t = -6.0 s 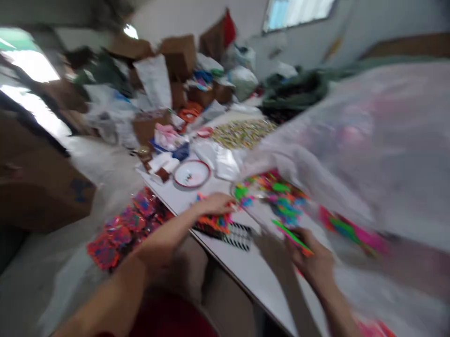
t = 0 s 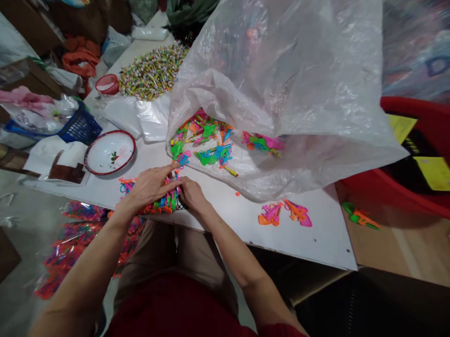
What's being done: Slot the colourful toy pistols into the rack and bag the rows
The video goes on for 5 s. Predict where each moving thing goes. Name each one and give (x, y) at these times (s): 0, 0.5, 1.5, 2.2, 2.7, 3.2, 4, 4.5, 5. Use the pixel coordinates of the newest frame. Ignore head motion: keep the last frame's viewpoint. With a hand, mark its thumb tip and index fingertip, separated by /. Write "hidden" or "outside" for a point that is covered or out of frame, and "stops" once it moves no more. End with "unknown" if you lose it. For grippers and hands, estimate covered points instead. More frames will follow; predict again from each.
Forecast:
black plastic rack: (163, 201) (163, 201) (171, 202) (171, 200) (172, 201) (172, 205) stops
green and blue toy pistol: (207, 157) (202, 156) (214, 191) (184, 203) (175, 201) (176, 203) hidden hidden hidden
pink and blue toy pistol: (224, 155) (224, 155) (224, 155) (224, 155) (224, 155) (224, 155) (185, 196) (181, 197) hidden
left hand: (180, 179)/(179, 164) (177, 184)/(177, 176) (170, 176)/(172, 165) (170, 177)/(173, 169) (180, 192)/(175, 170) (177, 184)/(179, 172) stops
right hand: (179, 187)/(176, 186) (204, 158)/(199, 155) (214, 203)/(214, 196) (181, 208)/(177, 205) (191, 199)/(185, 195) unknown

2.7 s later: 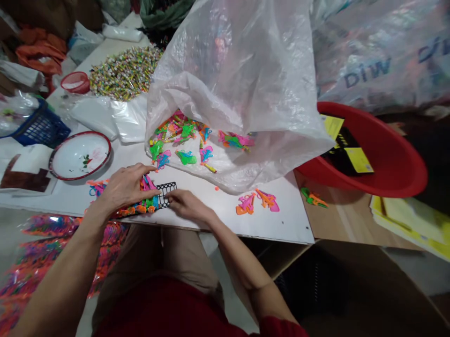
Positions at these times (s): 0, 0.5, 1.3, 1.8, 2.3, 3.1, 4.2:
pink and blue toy pistol: (206, 154) (206, 154) (166, 193) (162, 195) hidden hidden hidden
green and blue toy pistol: (186, 157) (186, 157) (186, 157) (186, 157) (184, 158) (263, 181) (240, 208)
yellow candy tube: (210, 168) (210, 168) (210, 168) (210, 168) (210, 168) hidden (219, 204)
left hand: (161, 190)/(156, 169) (158, 182)/(159, 170) (163, 183)/(160, 171) (162, 185)/(160, 171) (161, 184)/(159, 172) (233, 161)/(230, 165) (217, 205)/(224, 199)

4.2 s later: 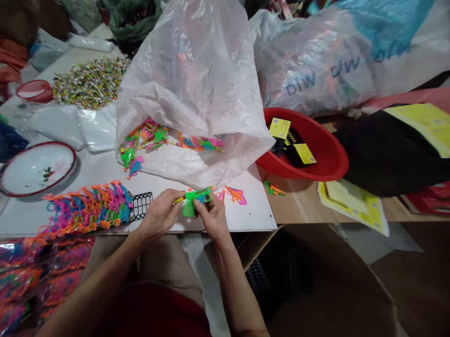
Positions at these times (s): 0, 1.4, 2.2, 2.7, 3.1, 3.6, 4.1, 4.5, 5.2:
black plastic rack: (121, 210) (116, 207) (117, 200) (129, 206) stops
green and blue toy pistol: (196, 199) (151, 198) (125, 201) (122, 210) (122, 209) (137, 206) (137, 206) hidden hidden
orange and blue toy pistol: (188, 141) (188, 141) (188, 141) (188, 141) (188, 141) (188, 139) (176, 162) (165, 159) (141, 200)
left hand: (181, 201)/(188, 195) (120, 186)/(127, 171) (130, 187)/(127, 172) (123, 198)/(127, 176) (124, 199)/(127, 177) (134, 186)/(142, 178) (140, 184)/(144, 172) (144, 181)/(147, 174) (148, 184)/(149, 172)
right hand: (193, 198)/(196, 201) (138, 211)/(140, 211) (137, 209)/(132, 207) (133, 219)/(125, 219) (127, 223)/(122, 205) (178, 152)/(175, 149) (182, 166)/(185, 166) (164, 169)/(166, 169) (145, 195)/(141, 195)

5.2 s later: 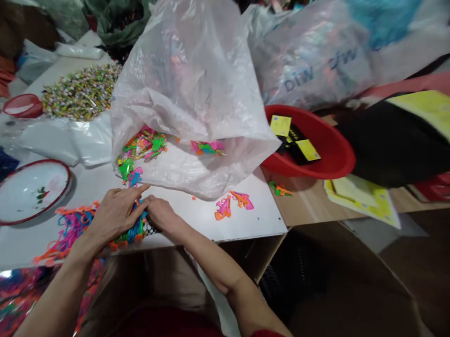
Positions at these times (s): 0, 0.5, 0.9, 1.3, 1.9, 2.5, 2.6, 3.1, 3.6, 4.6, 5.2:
pink toy pistol: (217, 146) (212, 150) (174, 175) (168, 200) (161, 213) (139, 219) (140, 214) (141, 221) stops
green and blue toy pistol: (206, 148) (206, 148) (206, 148) (206, 148) (206, 148) (206, 148) (206, 148) (206, 148) (194, 155) (145, 187) (163, 204)
left hand: (150, 202)/(150, 187) (144, 199)/(145, 188) (138, 195)/(142, 184) (137, 194)/(142, 185) (138, 194)/(142, 185) (143, 217)/(145, 202) (143, 229)/(144, 215) (134, 235)/(134, 234) (139, 200)/(137, 186) (148, 186)/(143, 176) (151, 195)/(148, 177)
right hand: (147, 210)/(143, 210) (216, 157)/(214, 156) (169, 198)/(169, 196) (166, 220)/(165, 224) (153, 223)/(151, 224) (148, 228)/(145, 225) (148, 228)/(145, 225) (154, 232)/(148, 229) unknown

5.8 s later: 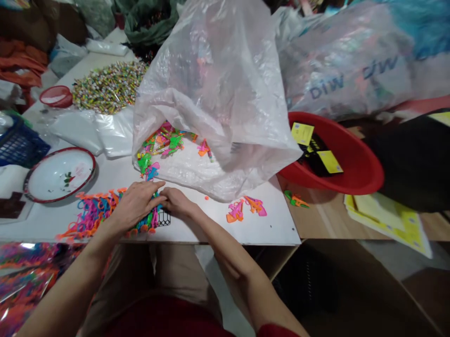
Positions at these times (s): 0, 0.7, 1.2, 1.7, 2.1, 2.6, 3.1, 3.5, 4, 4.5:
pink and orange toy pistol: (204, 148) (177, 208) (156, 209) hidden hidden hidden hidden hidden hidden hidden
pink and green toy pistol: hidden hidden hidden (170, 142) (191, 168) (180, 179) (169, 193) (160, 205) stops
green toy pistol with candy tube: hidden (173, 144) (173, 144) (176, 139) (182, 155) stops
left hand: (167, 197)/(166, 185) (155, 186)/(158, 180) (157, 187)/(157, 183) (157, 191)/(159, 185) (153, 187)/(160, 180) (153, 189)/(158, 180) (155, 188)/(159, 179) (159, 189)/(158, 178) (157, 191)/(159, 178) (157, 191)/(162, 187)
right hand: (163, 200)/(161, 203) (165, 214)/(164, 213) (162, 217)/(159, 216) (171, 152)/(167, 149) (197, 173)/(193, 167) (184, 191)/(187, 175) unknown

